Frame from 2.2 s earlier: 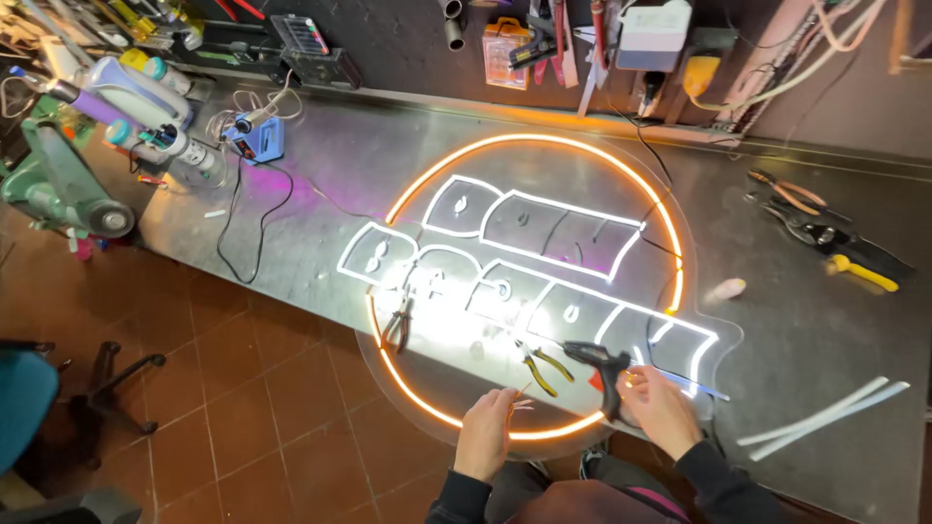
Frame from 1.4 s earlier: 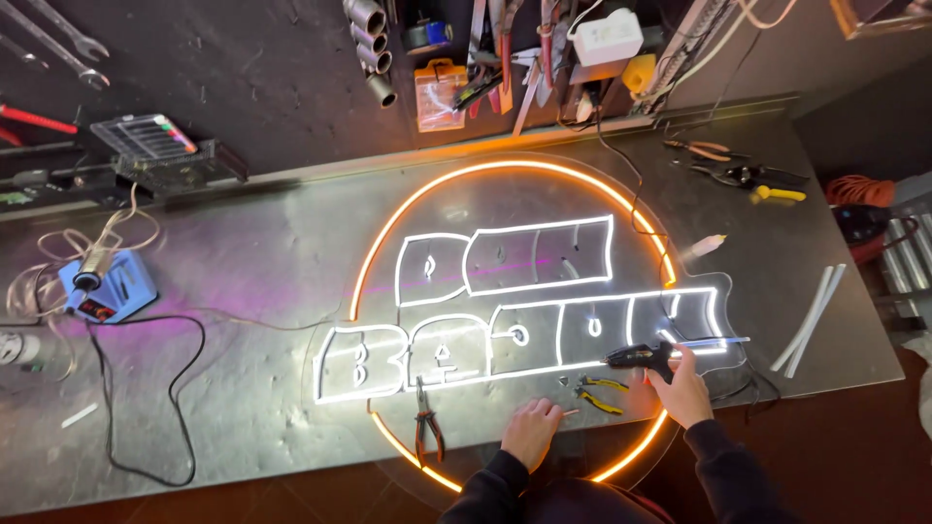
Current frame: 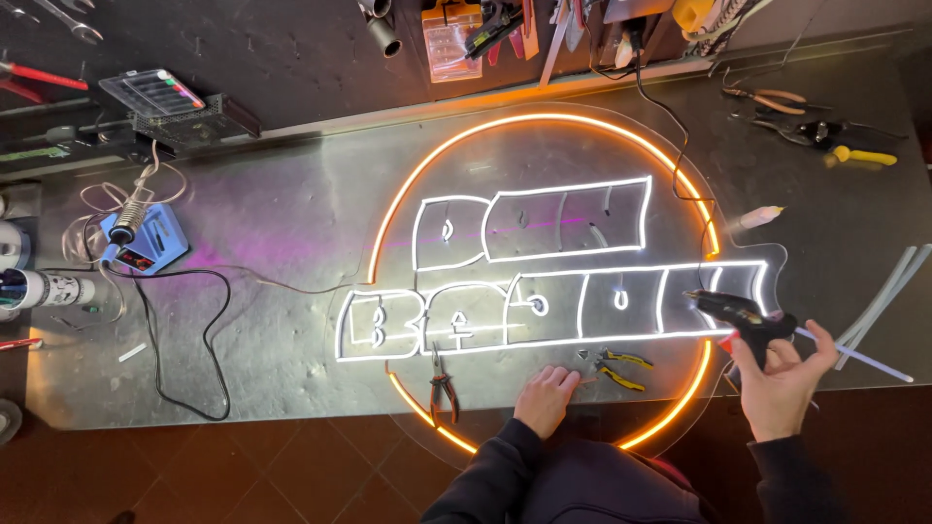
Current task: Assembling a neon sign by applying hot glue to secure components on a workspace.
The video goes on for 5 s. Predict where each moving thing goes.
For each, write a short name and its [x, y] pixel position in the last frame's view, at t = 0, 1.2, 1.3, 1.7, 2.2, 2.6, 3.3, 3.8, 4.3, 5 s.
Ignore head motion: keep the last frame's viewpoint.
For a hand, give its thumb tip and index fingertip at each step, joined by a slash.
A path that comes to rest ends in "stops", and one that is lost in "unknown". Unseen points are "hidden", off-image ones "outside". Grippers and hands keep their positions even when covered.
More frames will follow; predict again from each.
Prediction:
black hot glue gun with glue stick: [746, 319] [738, 333] [739, 333] [711, 339] [707, 346] [708, 350] [679, 341] [659, 341] [656, 323] [655, 318]
short red wire piece: [585, 381] [571, 391] [571, 391] [571, 391] [562, 401] [566, 403] [581, 404] [567, 406] [553, 407] [553, 407]
left hand: [569, 391]/[572, 382] [516, 326]/[506, 321] [501, 325]/[493, 321] [510, 387]/[507, 383] [536, 409]/[529, 403] [538, 412]/[535, 410] [571, 417]/[567, 417] [578, 384]/[573, 384] [536, 390]/[526, 401] [542, 397]/[525, 399]
right hand: [739, 345]/[804, 327] [726, 348]/[710, 342] [725, 349]/[710, 346] [697, 355]/[689, 360] [693, 363]/[689, 368] [694, 366]/[689, 369] [675, 357]/[679, 347] [652, 353]/[662, 336] [653, 334]/[657, 329] [654, 328]/[667, 336]

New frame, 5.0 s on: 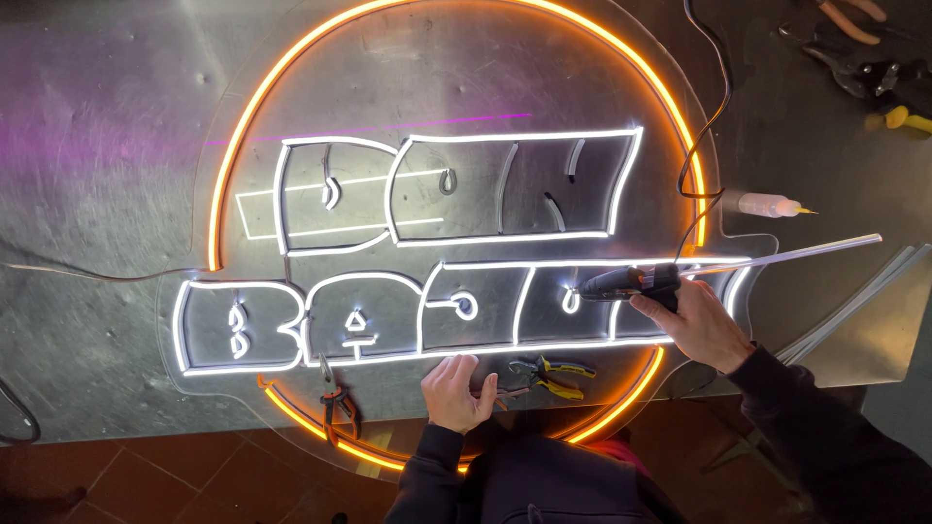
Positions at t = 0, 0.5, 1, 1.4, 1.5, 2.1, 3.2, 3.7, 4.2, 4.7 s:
right hand: [634, 299]/[643, 303] [635, 299]/[640, 307] [632, 298]/[632, 297] [632, 298]/[642, 304] [633, 300]/[646, 307] [636, 300]/[633, 294] [632, 297]/[645, 311] [635, 297]/[630, 301] [638, 296]/[624, 283] [636, 297]/[627, 307]

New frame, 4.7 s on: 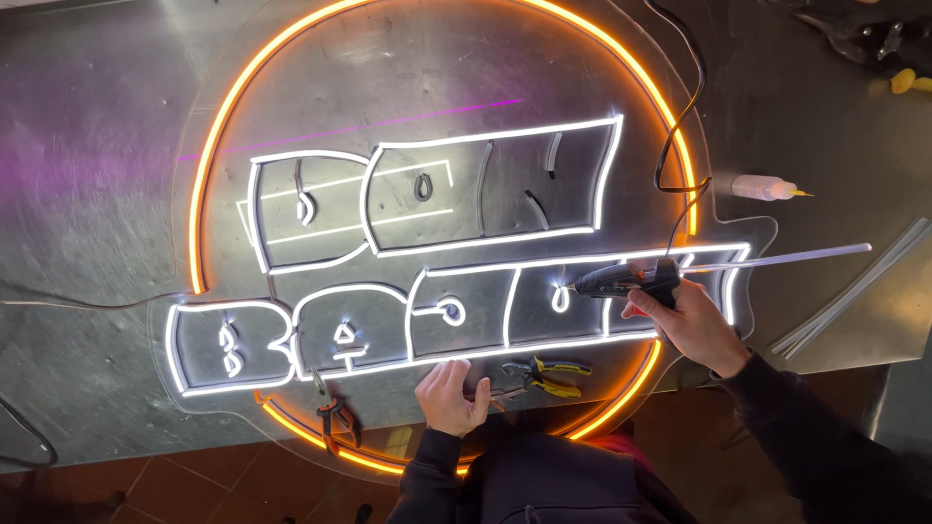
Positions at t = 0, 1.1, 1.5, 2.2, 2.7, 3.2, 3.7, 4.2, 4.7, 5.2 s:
right hand: [634, 293]/[626, 302] [632, 302]/[627, 289] [634, 301]/[627, 283] [637, 308]/[626, 303] [633, 305]/[623, 297] [632, 308]/[622, 304] stops

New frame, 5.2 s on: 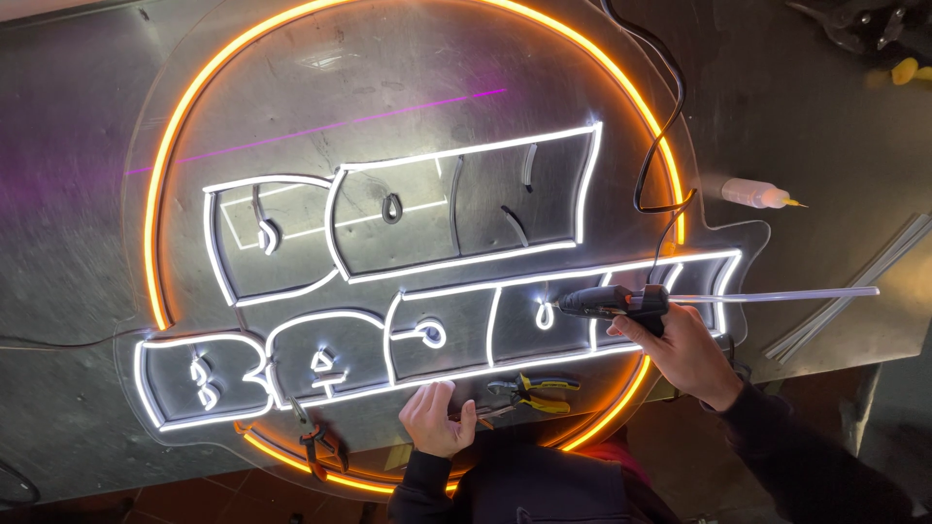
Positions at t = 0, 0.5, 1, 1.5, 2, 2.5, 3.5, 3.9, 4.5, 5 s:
black hot glue gun with glue stick: [617, 303] [591, 292] [551, 277] stops
left hand: [471, 394]/[451, 394] [479, 399]/[458, 401] [499, 399]/[474, 401] stops
right hand: [619, 324]/[611, 318] [591, 312]/[595, 289] [542, 306]/[579, 278] [536, 301]/[575, 272] [549, 294]/[596, 271] [542, 294]/[567, 265] [546, 293]/[580, 267] [542, 296]/[569, 268] [548, 298]/[571, 269] [541, 298]/[564, 269]

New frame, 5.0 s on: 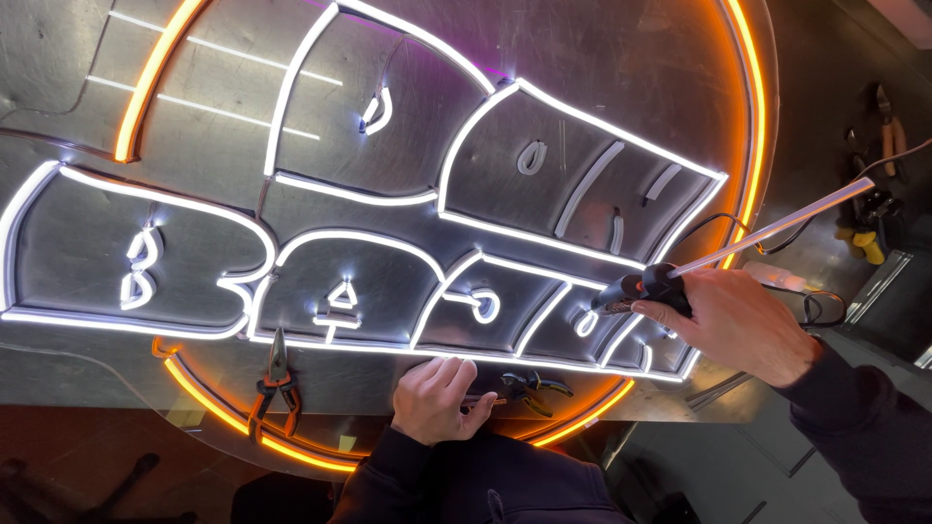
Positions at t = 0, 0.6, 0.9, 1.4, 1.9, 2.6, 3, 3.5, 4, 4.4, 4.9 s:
black hot glue gun with glue stick: [642, 291] [640, 291] [644, 292] [651, 298] [650, 322] [635, 323] [634, 321] [629, 315] [634, 321] [621, 330] [614, 333]
left hand: [496, 390]/[465, 382] [495, 390]/[464, 383] [493, 390]/[463, 382] [491, 388]/[459, 379] [478, 381]/[451, 370] [469, 378]/[443, 369] [468, 376]/[441, 366] [465, 375]/[439, 365] [465, 374]/[439, 365] [460, 372]/[435, 362] [461, 372]/[429, 357]
right hand: [632, 311]/[643, 292] [629, 313]/[638, 291] [635, 313]/[650, 296] [643, 316]/[663, 310] [652, 335]/[651, 340] [636, 335]/[638, 343] [635, 334]/[629, 340] [629, 329]/[625, 328] [635, 332]/[628, 335] [632, 340]/[604, 348] [623, 342]/[598, 342]

